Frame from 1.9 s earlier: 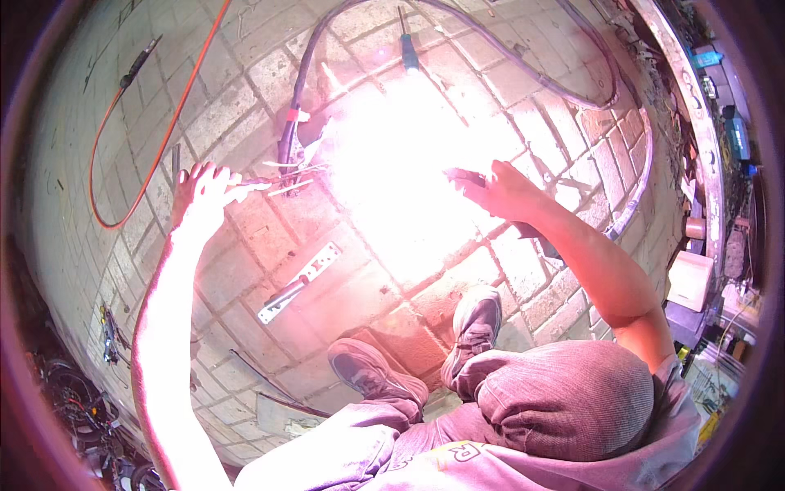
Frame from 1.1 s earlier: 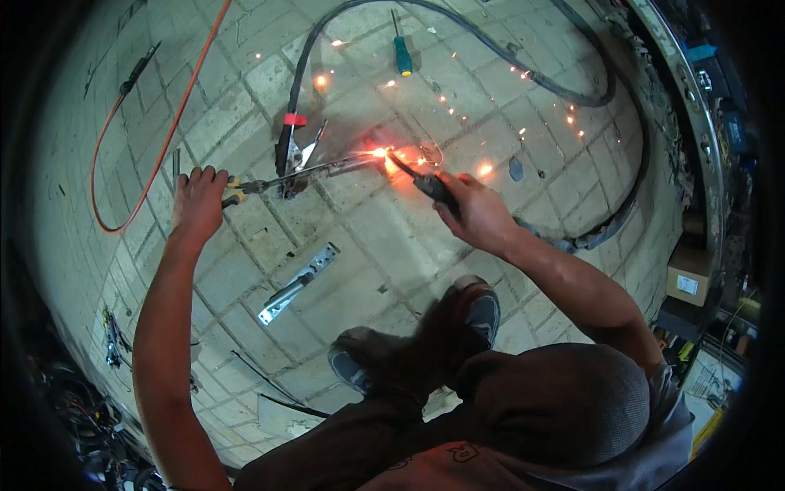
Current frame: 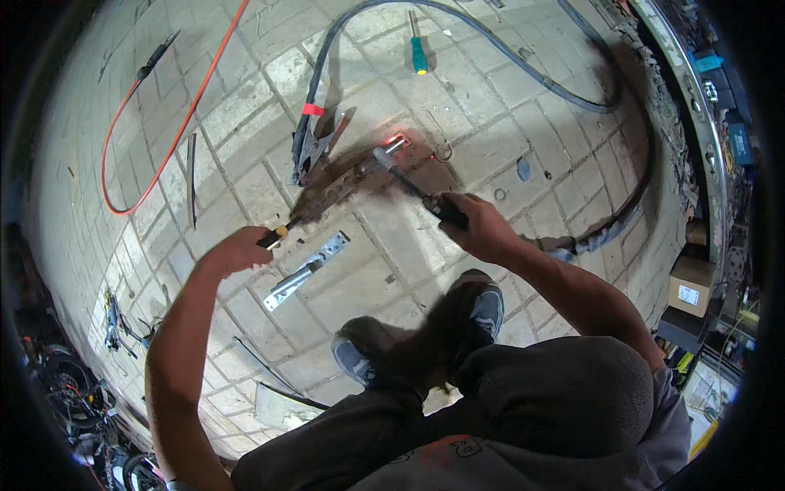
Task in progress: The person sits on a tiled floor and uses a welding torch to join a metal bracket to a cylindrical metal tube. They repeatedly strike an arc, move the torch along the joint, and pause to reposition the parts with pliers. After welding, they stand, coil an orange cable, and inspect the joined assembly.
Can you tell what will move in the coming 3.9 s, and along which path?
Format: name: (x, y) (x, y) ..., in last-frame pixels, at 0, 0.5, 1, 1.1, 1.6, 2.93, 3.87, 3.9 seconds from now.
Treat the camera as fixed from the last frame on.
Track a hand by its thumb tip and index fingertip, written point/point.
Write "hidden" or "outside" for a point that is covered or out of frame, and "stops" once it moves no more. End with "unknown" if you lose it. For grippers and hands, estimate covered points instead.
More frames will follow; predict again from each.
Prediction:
black welding torch: (444, 210) (481, 197) (485, 204) (479, 204) (474, 206) (458, 181) stops
yellow-handled pliers: (272, 236) (224, 259) (208, 293) (206, 305) (195, 320) (251, 326) stops
perforated bracket with welded-on tube: (350, 179) (231, 169) (175, 218) (168, 239) (155, 287) stops
orange hose with nozzle: (182, 133) (182, 133) (182, 133) hidden hidden (190, 109) (294, 44) (327, 39)
left hand: (269, 261)/(274, 249) (239, 273)/(241, 258) (227, 295)/(229, 284) (225, 308)/(227, 298) (194, 310)/(199, 309) (178, 171)/(176, 166) (202, 80)/(197, 56) (221, 84)/(215, 57)
right hand: (447, 227)/(448, 196) (483, 210)/(481, 192) (491, 217)/(486, 198) (488, 218)/(483, 198) (479, 217)/(476, 194) (529, 251)/(530, 221) outside outside

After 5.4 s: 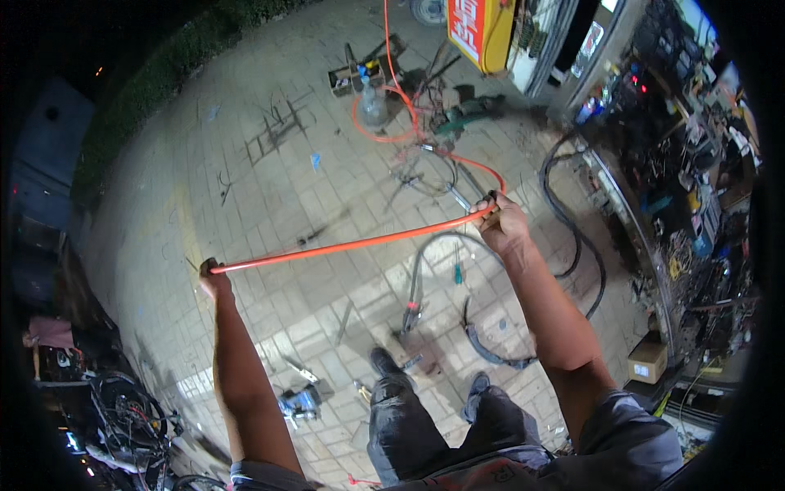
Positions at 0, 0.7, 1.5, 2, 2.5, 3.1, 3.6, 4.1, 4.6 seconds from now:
orange hose with nozzle: (362, 243) (382, 102) (460, 30) (501, 178) (441, 98) (395, 89) (396, 74) (375, 17) (330, 15)
left hand: (211, 264)/(213, 262) (253, 175)/(253, 195) (365, 49)/(364, 66) (361, 127)/(352, 128) (350, 115)/(351, 117) (348, 95)/(349, 99) (362, 74)/(361, 79) (349, 26)/(357, 28) outside/(299, 1)
right hand: (494, 191)/(487, 195) (587, 63)/(588, 69) (613, 112)/(613, 111) (654, 137)/(651, 142) (603, 124)/(604, 128) (491, 69)/(500, 73) (505, 59)/(504, 65) (388, 21)/(379, 28) (282, 45)/(280, 53)

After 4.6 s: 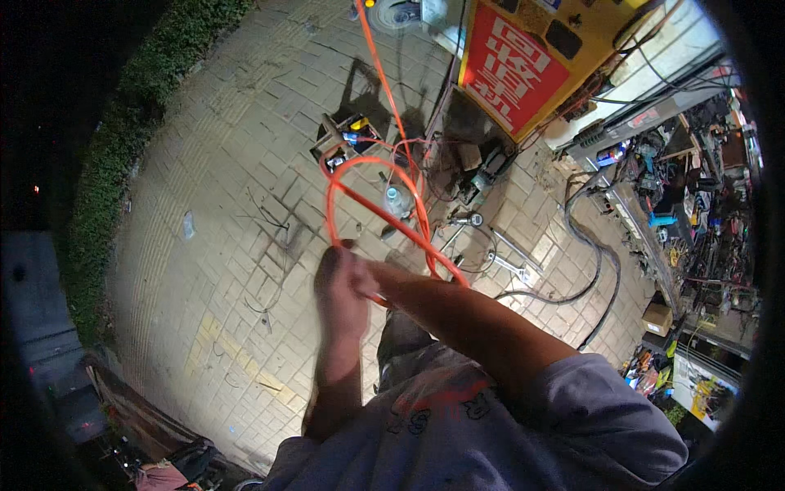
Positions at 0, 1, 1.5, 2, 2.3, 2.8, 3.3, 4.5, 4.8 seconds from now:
orange hose with nozzle: (392, 221) (270, 209) (348, 168) (308, 159) (304, 157) (335, 169) (359, 153) outside hidden
left hand: (345, 248)/(357, 254) (235, 414)/(233, 412) (254, 414)/(252, 409) (276, 333)/(277, 332) (291, 351)/(294, 352) (295, 336)/(297, 338) (302, 331)/(304, 333) (311, 318)/(311, 318) (321, 293)/(325, 296)
right hand: (330, 271)/(327, 272) outside outside outside/(342, 18) (333, 46)/(342, 65) (349, 98)/(356, 118) (361, 81)/(371, 100) outside (447, 67)/(443, 69)

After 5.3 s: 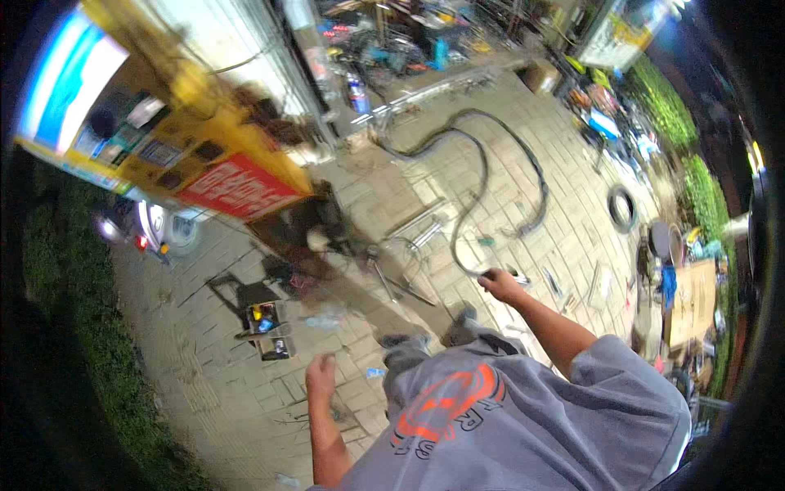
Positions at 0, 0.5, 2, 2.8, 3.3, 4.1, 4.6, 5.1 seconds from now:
left hand: (332, 362)/(332, 358) (691, 264)/(697, 246) unknown
right hand: (478, 281)/(482, 281) (559, 316)/(557, 321) (700, 105)/(698, 94) (597, 219)/(585, 216) (576, 213)/(570, 209) (531, 218)/(525, 214) (534, 235)/(530, 234) (549, 290)/(546, 292)

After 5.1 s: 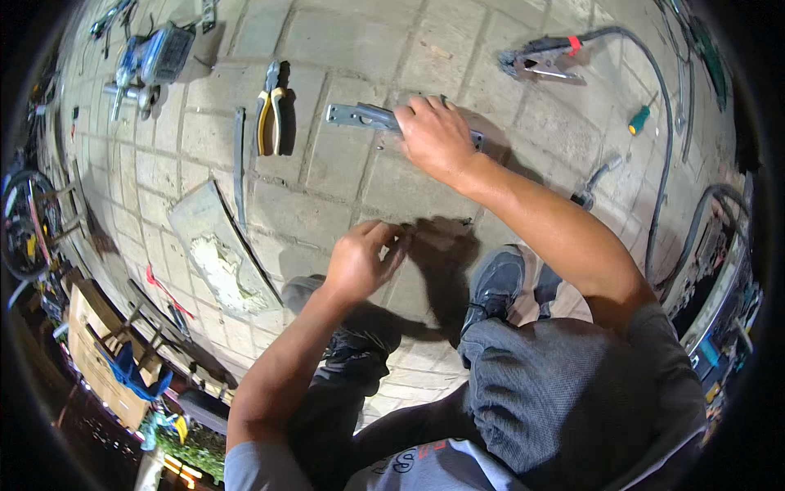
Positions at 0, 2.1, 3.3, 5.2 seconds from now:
flat perforated metal bracket: (402, 125) (402, 125) (406, 124) (530, 161)
short metal tube: (386, 118) (552, 95) (438, 131) (519, 155)
right hand: (405, 135)/(407, 122) (543, 84)/(547, 79) (456, 142)/(451, 138) (540, 183)/(537, 182)

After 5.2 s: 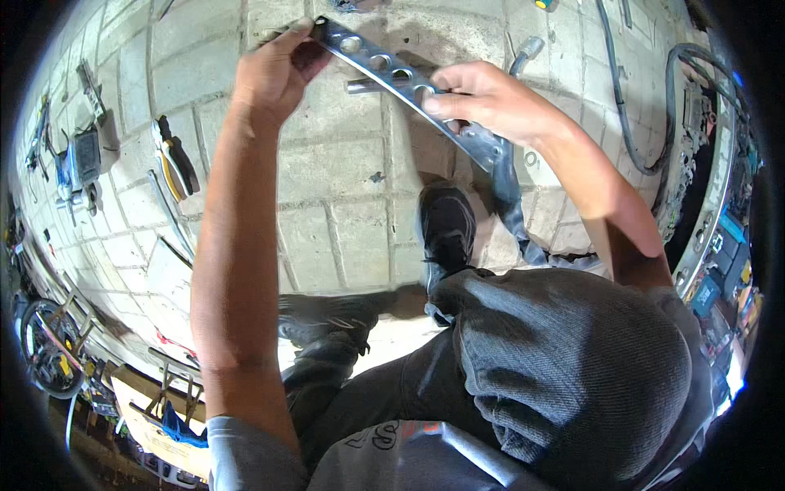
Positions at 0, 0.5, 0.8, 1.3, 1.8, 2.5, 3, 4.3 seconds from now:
perforated bracket with welded-on tube: (92, 92) (92, 92) (92, 92) (92, 92) (92, 92) (92, 92) (92, 92) (74, 95)
flat perforated metal bracket: (407, 86) (417, 51) (414, 33) (401, 51) (363, 59) (328, 60) (331, 67) (312, 50)
short metal tube: (365, 86) (365, 86) (365, 86) (365, 86) (365, 86) (365, 86) (428, 99) (342, 74)
left hand: (299, 27)/(312, 27) (377, 38)/(399, 47) (379, 13)/(392, 23) (367, 25)/(383, 29) (344, 40)/(357, 41) (311, 49)/(312, 54) (318, 49)/(312, 55) (92, 74)/(85, 84)
right hand: (421, 105)/(426, 105) (415, 53)/(411, 63) (408, 19)/(398, 32) outside outside (395, 21)/outside (434, 119)/(446, 101) (367, 94)/(386, 79)

